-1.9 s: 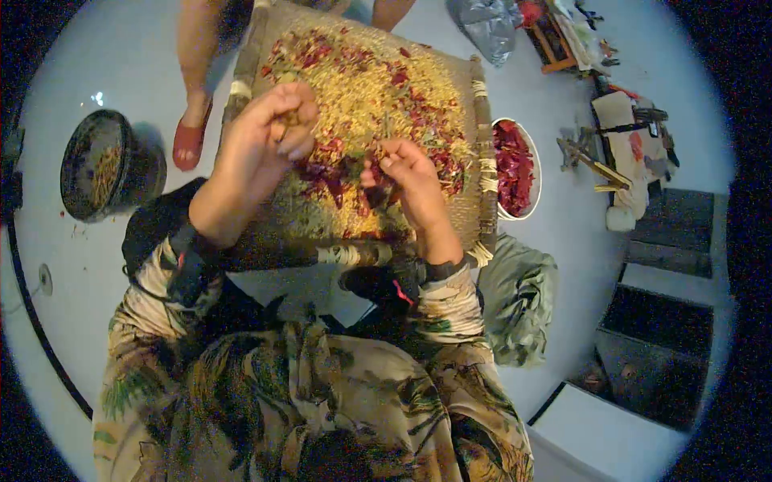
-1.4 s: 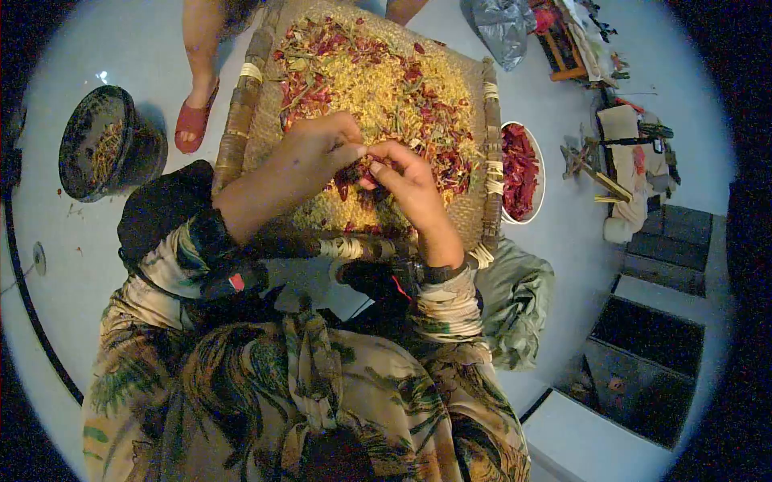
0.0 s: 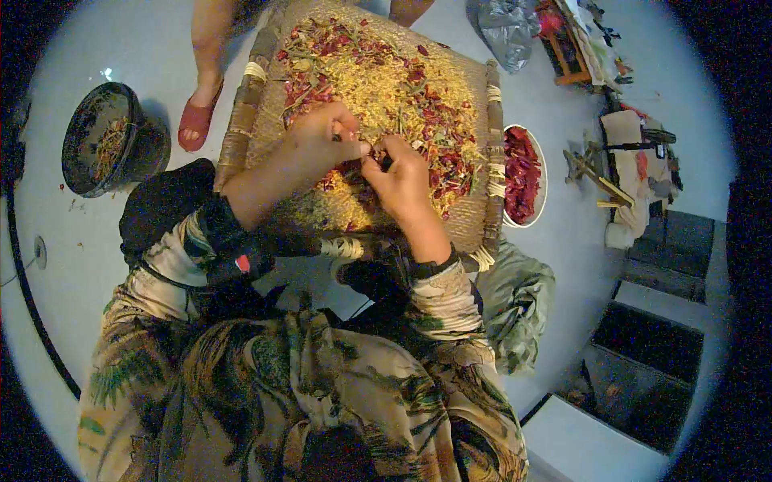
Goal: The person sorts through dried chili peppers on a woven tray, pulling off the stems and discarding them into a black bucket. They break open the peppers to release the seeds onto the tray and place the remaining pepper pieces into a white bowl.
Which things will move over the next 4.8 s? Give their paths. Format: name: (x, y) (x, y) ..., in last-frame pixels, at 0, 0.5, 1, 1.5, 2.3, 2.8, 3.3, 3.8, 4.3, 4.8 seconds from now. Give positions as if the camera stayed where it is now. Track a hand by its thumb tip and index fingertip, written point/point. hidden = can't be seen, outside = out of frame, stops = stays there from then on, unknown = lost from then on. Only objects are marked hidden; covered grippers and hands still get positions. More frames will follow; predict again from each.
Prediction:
large dried red chili pepper: hidden hidden hidden hidden (311, 156) (332, 173) (360, 169) (377, 161) (378, 163) (369, 161)
bunch of chili stems: (338, 136) (345, 139) (339, 122) (332, 104) hidden hidden hidden hidden (349, 137) (337, 130)
left hand: (363, 140)/(352, 137) (370, 147)/(360, 140) (371, 137)/(364, 149) (330, 84)/(342, 83) (304, 59)/(309, 64) (329, 86)/(332, 86) (354, 118)/(359, 107) (372, 140)/(367, 137) (376, 148)/(370, 153) (359, 133)/(361, 138)
right hand: (368, 158)/(384, 152) (375, 167)/(388, 160) (374, 163)/(380, 151) (383, 145)/(381, 142) (323, 167)/(327, 153) (341, 179)/(346, 166) (364, 165)/(368, 157) (383, 164)/(391, 156) (381, 165)/(384, 157) (368, 166)/(377, 154)

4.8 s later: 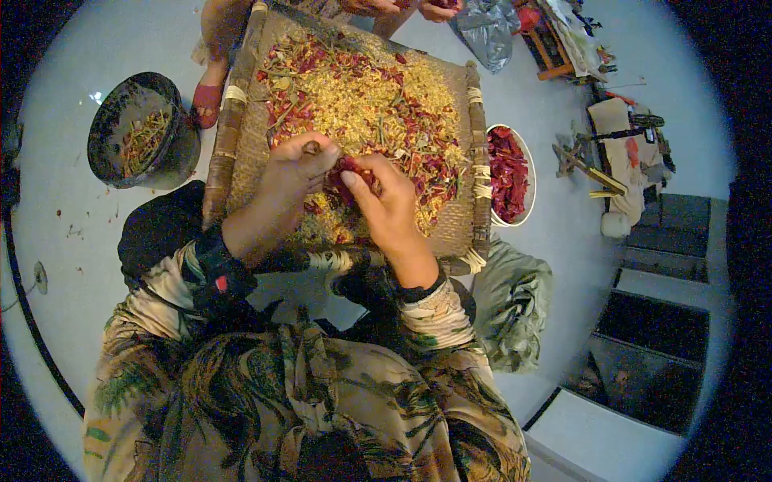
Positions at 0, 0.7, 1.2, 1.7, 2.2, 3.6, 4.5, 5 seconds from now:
large dried red chili pepper: (345, 176) (362, 187) (365, 176) (378, 168) (372, 168) (367, 148) (536, 190) hidden
bunch of chili stems: (312, 148) (336, 171) (297, 132) (231, 88) (137, 118) hidden hidden hidden
left hand: (333, 150)/(336, 154) (352, 183)/(343, 173) (301, 115)/(307, 110) (220, 72)/(231, 81) (139, 115)/(130, 105) (342, 148)/(344, 146) (362, 178)/(362, 170) (338, 147)/(339, 142)
right hand: (345, 180)/(354, 168) (362, 193)/(367, 183) (369, 176)/(375, 175) (386, 161)/(389, 156) (381, 153)/(380, 155) (398, 147)/(384, 143) (554, 180)/(546, 176) (543, 176)/(534, 170)

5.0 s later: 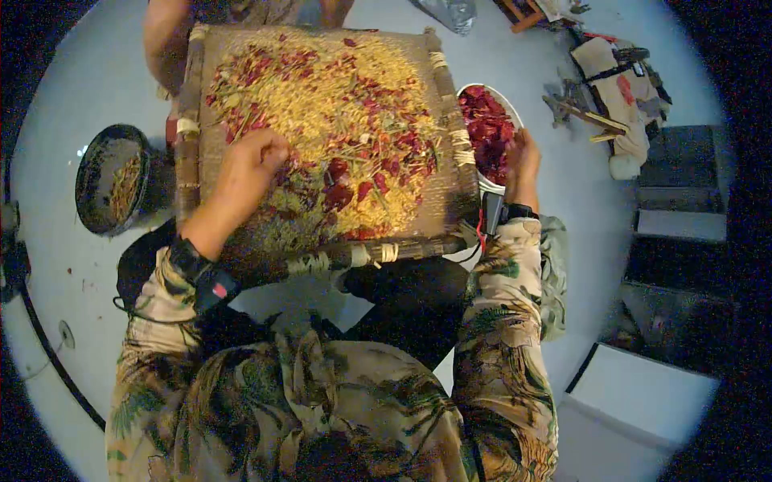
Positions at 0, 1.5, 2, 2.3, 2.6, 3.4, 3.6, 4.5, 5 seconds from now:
dried red chili pepper: (339, 194) (335, 153) (322, 161) (321, 164) (324, 172) (375, 157) (348, 183) hidden hidden
long dried red chili pepper: hidden hidden hidden hidden hidden (327, 201) (327, 201) (334, 150) (332, 141)
bunch of green chili stems: hidden (297, 156) (295, 168) (294, 172) (289, 173) (256, 135) (265, 143) (303, 174) hidden
left hand: (280, 152)/(280, 146) (302, 167)/(295, 159) (288, 164)/(288, 155) (286, 169)/(289, 160) (294, 168)/(289, 171) (257, 140)/(258, 139) (257, 143)/(263, 139) (326, 179)/(314, 171) (310, 165)/(306, 169)
right hand: (525, 127)/(515, 123) (333, 157)/(323, 159) (308, 177)/(318, 153) (319, 176)/(323, 163) (314, 187)/(314, 169) (355, 175)/(357, 158) (341, 196)/(333, 178) (341, 148)/(337, 159) (333, 148)/(330, 154)

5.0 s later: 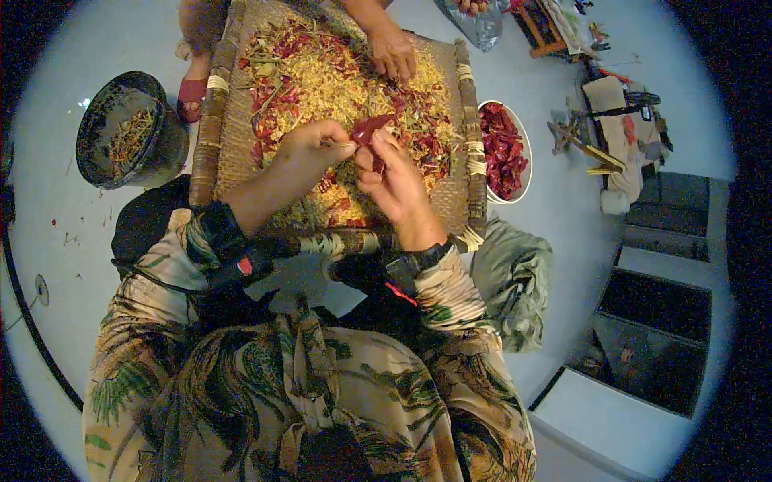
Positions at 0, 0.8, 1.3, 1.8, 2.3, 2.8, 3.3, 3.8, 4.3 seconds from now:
long dried red chili pepper: (370, 128) (367, 152) (365, 153) (367, 160) (369, 166) (374, 165) (377, 160) (421, 130) (501, 141)
left hand: (351, 146)/(345, 149) (336, 150)/(333, 143) (336, 149)/(334, 142) (334, 159)/(337, 152) (340, 165)/(337, 160) (345, 157)/(344, 160) (348, 152)/(349, 156) (331, 118)/(331, 122) (324, 124)/(338, 113)
right hand: (377, 134)/(371, 140) (354, 157)/(353, 146) (352, 157)/(356, 156) (355, 161)/(357, 153) (356, 166)/(358, 157) (360, 168)/(358, 160) (371, 165)/(365, 154) (423, 132)/(417, 123) (507, 133)/(507, 132)

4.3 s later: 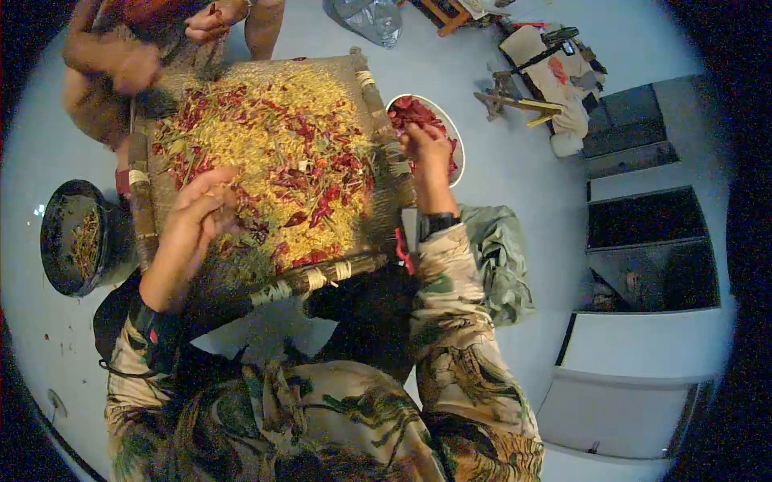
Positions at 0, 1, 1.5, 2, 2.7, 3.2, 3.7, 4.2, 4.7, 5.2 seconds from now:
dark red chili piece: (320, 214) (287, 226) (259, 210) (248, 215) (241, 221) (235, 227) (237, 228) (237, 225) (232, 232) (232, 232)
bunch of green chili stems: hidden hidden hidden (245, 218) (242, 226) (248, 236) (238, 219) (242, 236) (249, 246) hidden
left hand: (220, 193)/(231, 176) (235, 196)/(236, 197) (248, 212)/(243, 213) (267, 218)/(259, 210) (254, 215)/(247, 215) (256, 225)/(249, 219) (258, 217)/(252, 222) (257, 222)/(251, 216) (253, 235)/(247, 229) (253, 219)/(248, 232)
right hand: (410, 126)/(411, 124) (309, 223)/(300, 213) (285, 188)/(291, 195) (287, 194)/(285, 202) (272, 213)/(272, 204) (273, 217)/(273, 212) (270, 219)/(274, 217) (277, 211)/(278, 208) (269, 223)/(272, 217) (268, 222)/(270, 217)

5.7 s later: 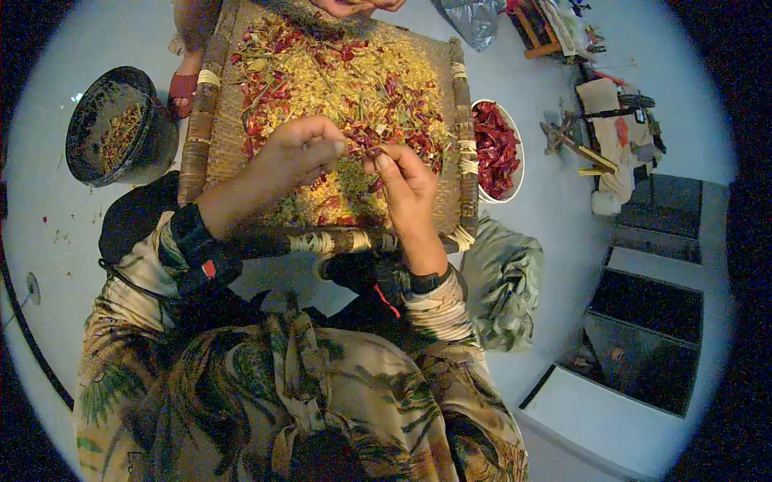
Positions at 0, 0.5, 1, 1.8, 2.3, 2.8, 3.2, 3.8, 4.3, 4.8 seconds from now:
dark red chili piece: (373, 154) (360, 152) (348, 161) (370, 149) hidden hidden hidden hidden hidden hidden
small red chili piece: hidden hidden hidden (326, 209) (325, 200) (355, 154) (359, 152) (352, 155) (350, 160) (348, 165)
left hand: (345, 146)/(340, 155) (351, 155)/(345, 157) (342, 166)/(333, 166) (306, 113)/(316, 119) (311, 115)/(315, 125) (344, 161)/(337, 160) (350, 161)/(345, 158) (343, 164)/(337, 150) (338, 172)/(335, 158) (337, 158)/(336, 165)
right hand: (379, 159)/(373, 154) (370, 161)/(365, 152) (355, 170)/(356, 160) (383, 156)/(376, 150) (333, 205)/(332, 190) (372, 145)/(367, 149) (367, 151)/(358, 158) (354, 166)/(357, 155) (364, 177)/(357, 164) (361, 175)/(358, 165)

